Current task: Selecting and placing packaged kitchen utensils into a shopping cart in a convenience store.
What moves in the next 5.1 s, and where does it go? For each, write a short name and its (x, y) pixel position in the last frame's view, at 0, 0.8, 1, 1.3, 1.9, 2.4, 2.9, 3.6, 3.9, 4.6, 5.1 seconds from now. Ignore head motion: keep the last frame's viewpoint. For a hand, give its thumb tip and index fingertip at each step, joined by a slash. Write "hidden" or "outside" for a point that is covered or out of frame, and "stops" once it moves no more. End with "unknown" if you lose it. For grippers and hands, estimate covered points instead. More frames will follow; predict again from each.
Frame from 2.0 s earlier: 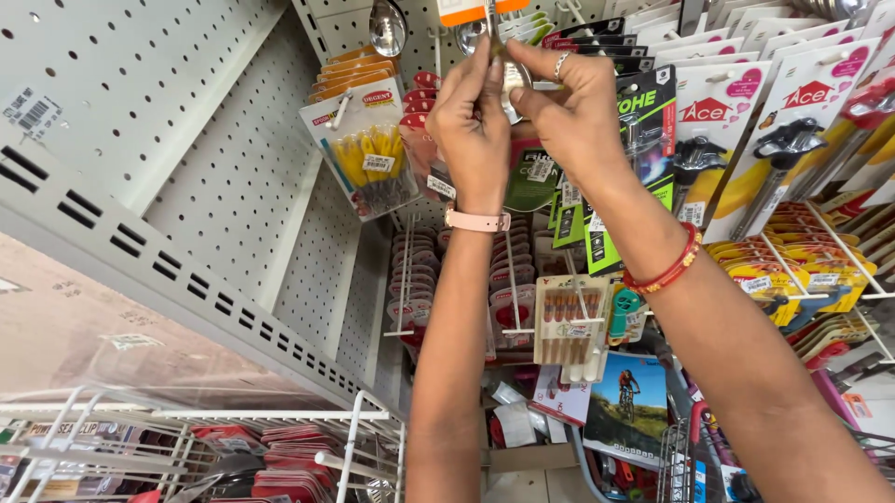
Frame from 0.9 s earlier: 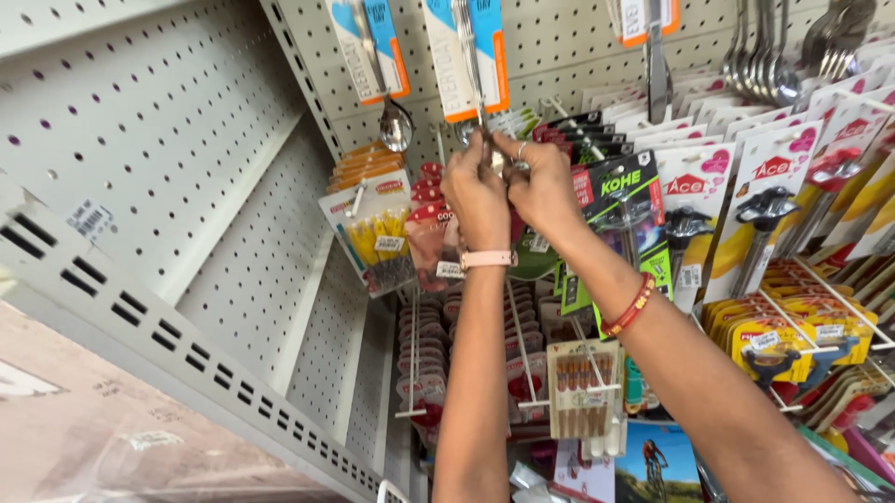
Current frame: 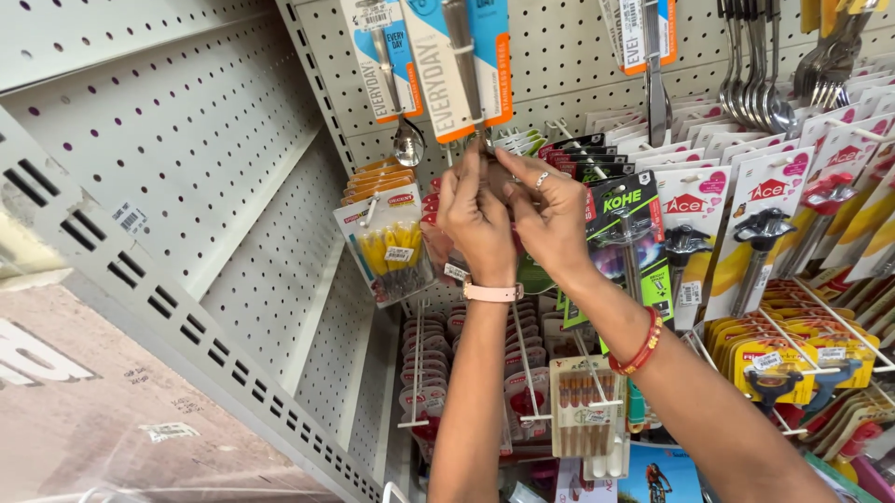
Everyday spoon pack: (461, 59) (377, 101) (377, 100) (379, 86) (386, 83) (397, 85) (418, 83) hidden hidden hidden hidden
left hand: (479, 182)/(474, 141) (415, 189)/(410, 170) (408, 188)/(402, 169) (403, 168)/(397, 158) (406, 149)/(400, 147) (410, 165)/(402, 149) (512, 298)/(495, 272) outside outside outside outside
right hand: (511, 188)/(499, 152) (451, 209)/(432, 180) (443, 202)/(425, 176) (431, 189)/(419, 164) (434, 200)/(426, 177) (436, 202)/(422, 182) (532, 315)/(525, 287) outside outside outside outside

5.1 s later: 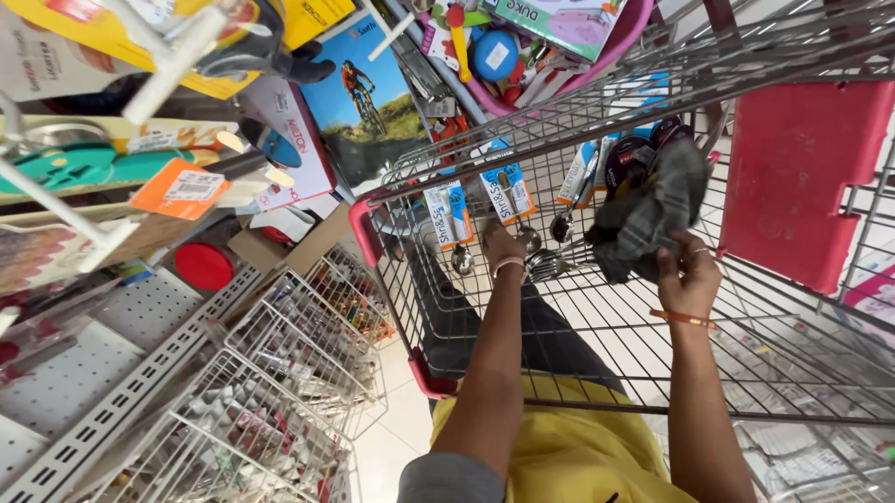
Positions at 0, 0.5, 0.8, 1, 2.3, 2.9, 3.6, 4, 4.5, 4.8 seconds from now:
Shri&Sam spoon pack: (506, 189) (497, 188) (502, 184) (520, 187) outside outside outside outside hidden hidden
dark grey checked cloth: (650, 207) (623, 211) (609, 212) (586, 214) (534, 279) (445, 343) hidden hidden hidden hidden
left hand: (532, 231)/(503, 223) (544, 239)/(511, 244) (537, 241)/(530, 245) (555, 254)/(552, 252) (414, 368)/(427, 349) (363, 439)/(374, 411) (268, 468)/(263, 432) (130, 493)/(116, 461) outside outside
right hand: (662, 251)/(674, 235) (663, 259)/(655, 231) (644, 265)/(639, 231) (597, 262)/(593, 230) (576, 271)/(586, 279) (421, 387)/(414, 342) (363, 362)/(352, 333) (253, 380)/(233, 346) outside outside

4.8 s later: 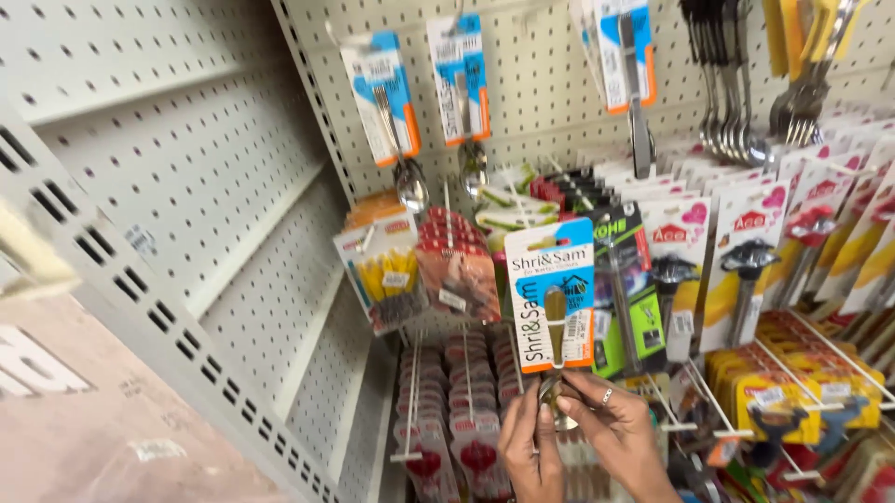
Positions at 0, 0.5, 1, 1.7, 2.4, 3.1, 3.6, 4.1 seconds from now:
Shri&Sam spoon pack: (554, 305) (495, 108) (479, 89) (470, 84) (467, 78) hidden hidden hidden
left hand: (543, 405)/(540, 378) (489, 240)/(484, 210) (480, 213)/(475, 185) (477, 181)/(472, 164) (471, 197)/(475, 172) (625, 392)/(617, 365) outside outside
right hand: (564, 405)/(562, 373) (511, 229)/(509, 200) (503, 196)/(499, 173) (497, 159)/(489, 145) (513, 186)/(515, 170) (675, 397)/(676, 382) outside outside

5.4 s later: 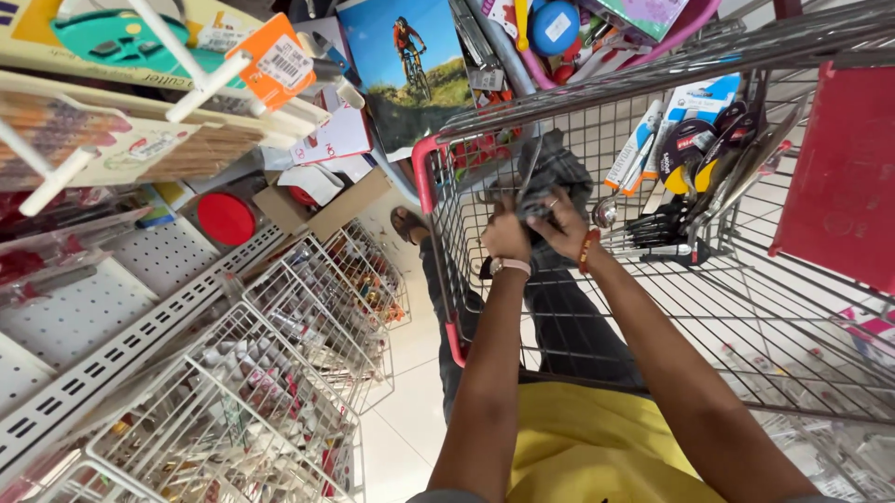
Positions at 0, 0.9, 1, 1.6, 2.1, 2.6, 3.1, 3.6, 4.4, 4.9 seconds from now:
Shri&Sam spoon pack: hidden (622, 178) (628, 189) (638, 201) (560, 196) (514, 208) (518, 211) (501, 238) (365, 239) (286, 188)
dark grey checked cloth: (548, 182) (567, 178) (569, 171) (548, 211) (589, 253) (577, 289) (480, 312) (480, 312) (480, 312) hidden
left hand: (517, 216)/(504, 195) (601, 240)/(598, 207) (608, 246)/(606, 215) (615, 275)/(611, 238) (552, 229)/(564, 233) (511, 242)/(527, 242) (507, 266)/(528, 252) (471, 307)/(504, 280) (399, 344)/(382, 297) (294, 327)/(279, 285)
right hand: (530, 220)/(533, 205) (667, 173)/(644, 156) (687, 177)/(662, 154) (672, 206)/(637, 191) (576, 285)/(582, 265) (574, 311)/(574, 292) (554, 326)/(542, 292) (539, 344)/(526, 308) (443, 324)/(432, 294) (395, 242)/(381, 213)

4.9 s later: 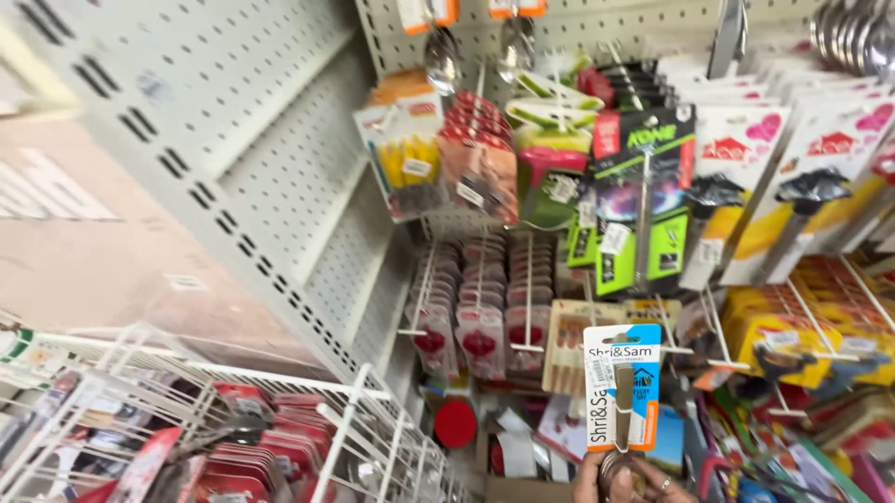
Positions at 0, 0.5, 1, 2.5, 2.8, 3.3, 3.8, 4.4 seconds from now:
Shri&Sam spoon pack: (622, 394) (549, 243) (513, 63) outside outside outside outside hidden
left hand: (620, 471)/(610, 441) (550, 317)/(548, 300) (518, 159)/(528, 158) (496, 30)/(502, 62) (503, 38)/(506, 62) (507, 21)/(508, 43) (518, 162)/(495, 134) (719, 500)/(729, 481)
right hand: (638, 484)/(629, 456) (570, 338)/(568, 311) (545, 194)/(544, 169) (531, 84)/(514, 80) (530, 82)/(516, 82) (534, 57)/(520, 78) (546, 203)/(531, 193) outside/(705, 498)

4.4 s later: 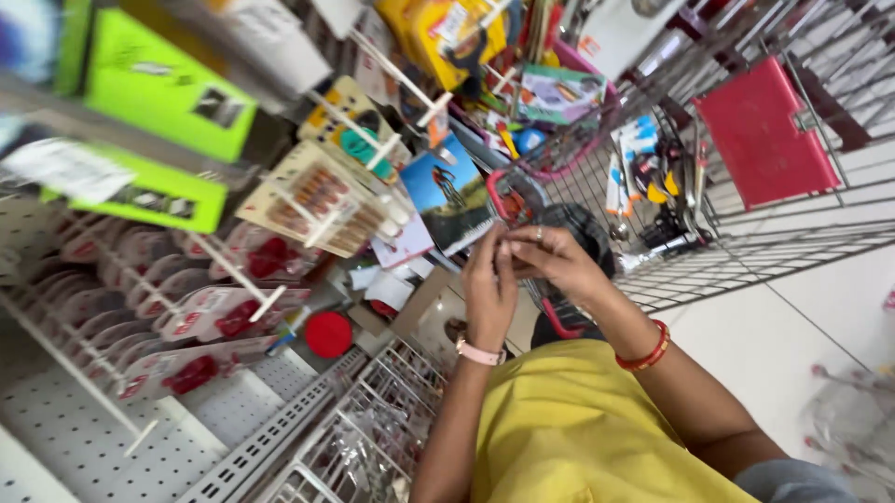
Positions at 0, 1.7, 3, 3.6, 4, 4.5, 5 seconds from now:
Everyday spoon pack: (617, 189) (602, 177) (629, 173) (637, 218) (612, 212) (591, 171) (548, 180)
dark grey checked cloth: (576, 235) (716, 273) (594, 171) (663, 113) (650, 111) hidden hidden
left hand: (503, 246)/(498, 221) (611, 209)/(596, 210) (625, 250)/(620, 232) (621, 288)/(619, 266) (618, 261)/(613, 263) (607, 229)/(606, 229) (596, 238)/(584, 217)
right hand: (518, 246)/(504, 239) (823, 264)/(821, 263) (663, 197)/(666, 178) (718, 120)/(702, 105) (627, 193)/(615, 163) (637, 230)/(624, 210) (612, 256)/(597, 228)

